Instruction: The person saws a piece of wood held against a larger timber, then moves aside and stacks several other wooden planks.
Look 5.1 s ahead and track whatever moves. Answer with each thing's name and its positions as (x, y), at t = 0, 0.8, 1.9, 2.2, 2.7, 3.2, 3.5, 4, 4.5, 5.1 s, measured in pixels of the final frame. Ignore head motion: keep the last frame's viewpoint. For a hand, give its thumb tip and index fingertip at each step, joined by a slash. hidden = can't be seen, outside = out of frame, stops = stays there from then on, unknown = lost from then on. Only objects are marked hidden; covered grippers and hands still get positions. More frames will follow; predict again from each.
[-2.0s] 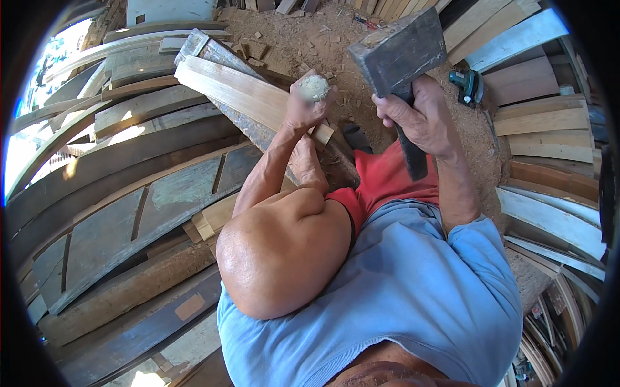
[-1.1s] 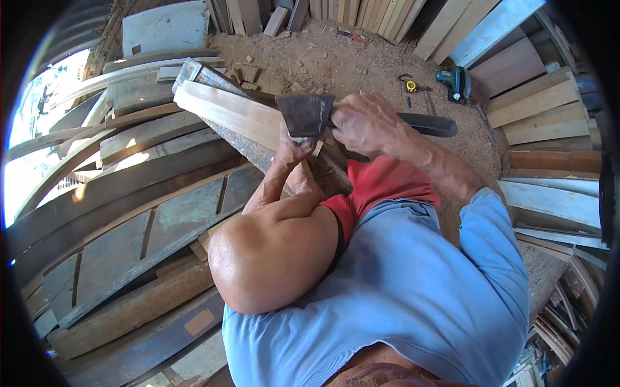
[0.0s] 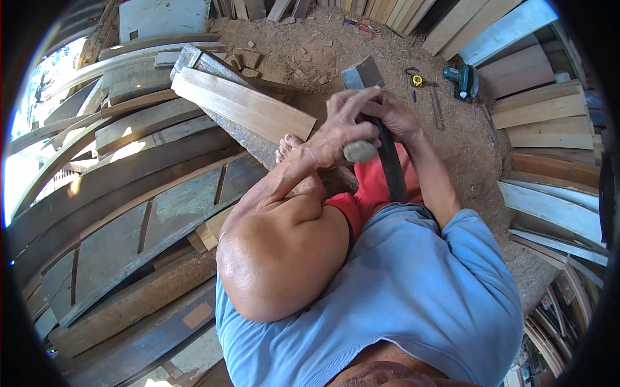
hatchet with dark handle: (376, 114) (392, 111) (390, 106) (411, 105) (401, 101) (359, 100) (359, 100) (361, 102) (343, 104) (344, 103)
chisel with worn handle: (360, 145) (382, 138) (382, 141) (399, 141) (396, 138) (367, 137) (370, 140) (374, 144) (361, 146) (359, 143)
wide plank with notched tenon: (246, 105) (246, 105) (241, 107) (238, 98) (148, 123) (113, 202) (118, 189) (119, 165) (115, 134) (111, 121)
left hand: (371, 147)/(373, 135) (311, 126)/(322, 121) (290, 130)/(300, 106) (290, 108)/(291, 86) (137, 108)/(119, 113) (75, 239)/(61, 228) (87, 224)/(76, 218) (129, 170)/(117, 172) (140, 132)/(125, 143) (153, 124)/(134, 133)
right hand: (361, 104)/(352, 103) (375, 104)/(378, 105) (376, 109)/(380, 109) (395, 108)/(395, 107) (389, 104)/(392, 102) (351, 111)/(355, 105) (352, 112)/(355, 106) (354, 113)/(344, 105) (335, 120)/(336, 114) (336, 117)/(338, 113)

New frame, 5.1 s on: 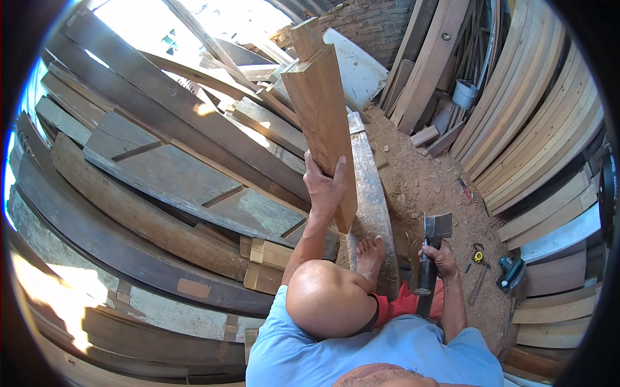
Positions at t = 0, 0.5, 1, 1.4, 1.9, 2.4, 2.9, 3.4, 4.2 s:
hatchet with dark handle: (435, 242) (434, 241) (394, 251) (398, 223) (398, 196) (407, 175) (408, 171) (403, 168) (419, 159)
chisel with worn handle: (425, 273) (424, 270) (396, 277) (407, 250) (399, 224) (407, 199) (406, 195) (402, 188) (415, 183)
wide plank with notched tenon: (326, 126) (339, 115) (335, 107) (306, 124) (220, 252) (221, 318) (249, 361) (285, 386) (274, 372)
left hand: (344, 158)/(323, 146) (345, 163)/(330, 155) (343, 167)/(323, 156) (327, 179)/(307, 170) (225, 255)/(214, 254) (274, 296)/(269, 297) (279, 362)/(272, 365) outside (314, 357)/(323, 362)
right hand: (425, 247)/(426, 245) (420, 240)/(422, 238) (392, 246)/(395, 243) (392, 221)/(393, 215) (369, 207)/(378, 197) (372, 201)/(377, 191) (372, 197)/(375, 190) (374, 191)/(376, 186) (375, 193)/(380, 184)

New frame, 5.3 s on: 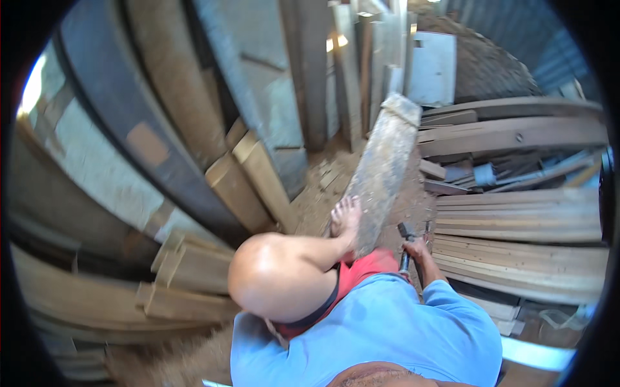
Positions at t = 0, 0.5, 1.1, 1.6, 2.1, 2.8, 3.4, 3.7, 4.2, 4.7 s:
hatchet with dark handle: (409, 239) (404, 242) (411, 240) (386, 276) (394, 247) stops
chisel with worn handle: (405, 259) (395, 265) (381, 254) (383, 239) stops
hand saw with black handle: hidden (280, 229) (336, 133) (370, 125) (411, 164) (412, 227) (383, 260) (384, 256) stops
short yellowish plank with rebated ends: (264, 179) (264, 179) (264, 179) (264, 179) (264, 179) (264, 179) (268, 183) (264, 183) (273, 183) (279, 194)
left hand: (324, 221)/(314, 218) (266, 220)/(262, 221) (292, 110)/(293, 114) (323, 92)/(327, 97) (349, 125)/(351, 126) (356, 210)/(355, 204) (258, 176)/(245, 180) (257, 182)/(247, 186) (259, 177)/(247, 178) (272, 201)/(262, 194)
right hand: (406, 246)/(410, 247) (397, 247)/(398, 248) (405, 246)/(407, 249) (384, 268)/(383, 271) (433, 232)/(446, 225) (398, 253)/(397, 254) (380, 272)/(376, 278) (380, 270)/(375, 275) stops

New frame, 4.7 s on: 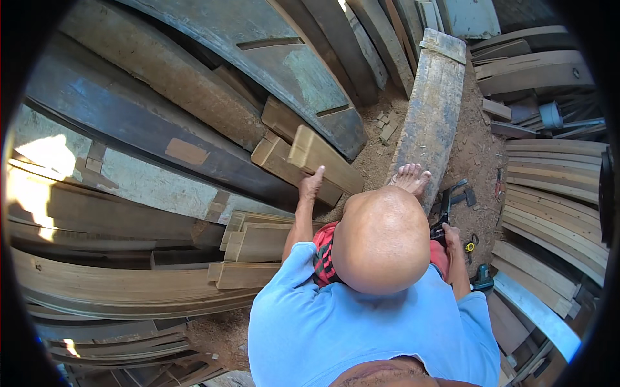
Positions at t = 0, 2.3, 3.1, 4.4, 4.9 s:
hand saw with black handle: (445, 211) (443, 211) (473, 199) (460, 222) (465, 220)
light plank with rebated ends: (286, 123) (307, 140) (354, 116) (420, 135) (418, 130)
short yellowish plank with rebated ends: (325, 162) (301, 184) stops
left hand: (324, 167)/(314, 162) (272, 121)/(261, 121) (337, 94)/(333, 91) (423, 159)/(430, 146) (387, 145)/(398, 126)
right hand: (443, 223)/(440, 229) (442, 221)/(438, 227) (478, 204)/(475, 207) (467, 211)/(466, 208) (468, 207)/(466, 206)

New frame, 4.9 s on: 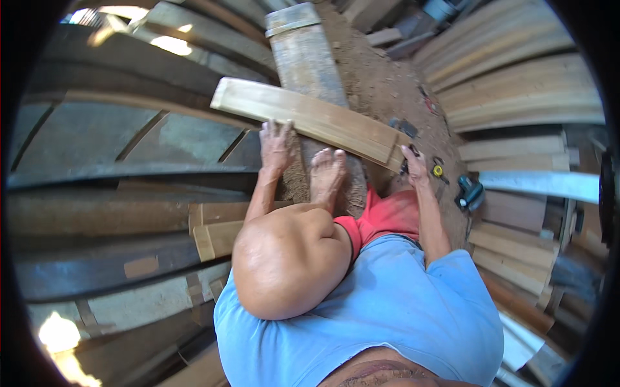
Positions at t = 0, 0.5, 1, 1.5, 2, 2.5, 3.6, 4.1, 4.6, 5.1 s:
short yellowish plank with rebated ends: (223, 239) (223, 239) (229, 229) (205, 206) (254, 193) (255, 192) (248, 161) (234, 172) (230, 168) (230, 168)
left hand: (291, 145)/(289, 122) (223, 233)/(201, 241) (223, 223)/(214, 225) (179, 232)/(187, 201) (216, 213)/(223, 208) (221, 211)/(229, 197) (250, 166)/(239, 161) (206, 178)/(205, 182) (224, 157)/(206, 161) (313, 136)/(307, 115)
right hand: (404, 148)/(402, 147) (409, 144)/(405, 142) (408, 144)/(403, 140) (409, 146)/(404, 143) (411, 149)/(405, 147) (410, 149)/(404, 147) (409, 147)/(402, 147) (405, 145)/(400, 146) (403, 144)/(396, 145) (397, 138)/(393, 136)

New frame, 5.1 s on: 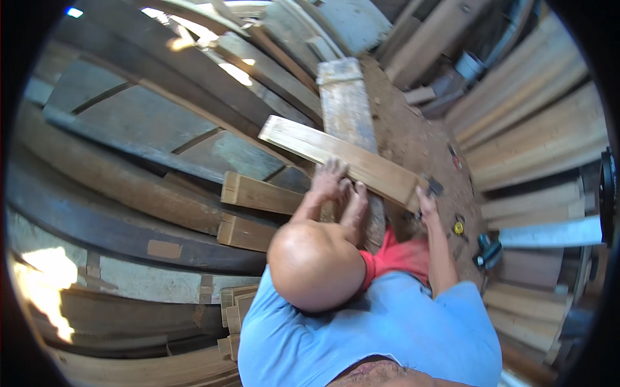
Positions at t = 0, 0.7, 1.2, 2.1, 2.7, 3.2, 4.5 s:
hand saw with black handle: (421, 208) (411, 198) (417, 195) (457, 175) (422, 173) (418, 173) (414, 171)
left hand: (347, 178)/(344, 159) (351, 175)/(351, 156) (384, 178)/(386, 169) (383, 181)/(385, 165) (384, 175)/(389, 170) stops
right hand: (421, 187)/(418, 187) (401, 176)/(408, 190) (408, 174)/(414, 190) (460, 191)/(463, 177) (440, 200)/(440, 194) (436, 197)/(436, 190) (431, 192)/(430, 189)

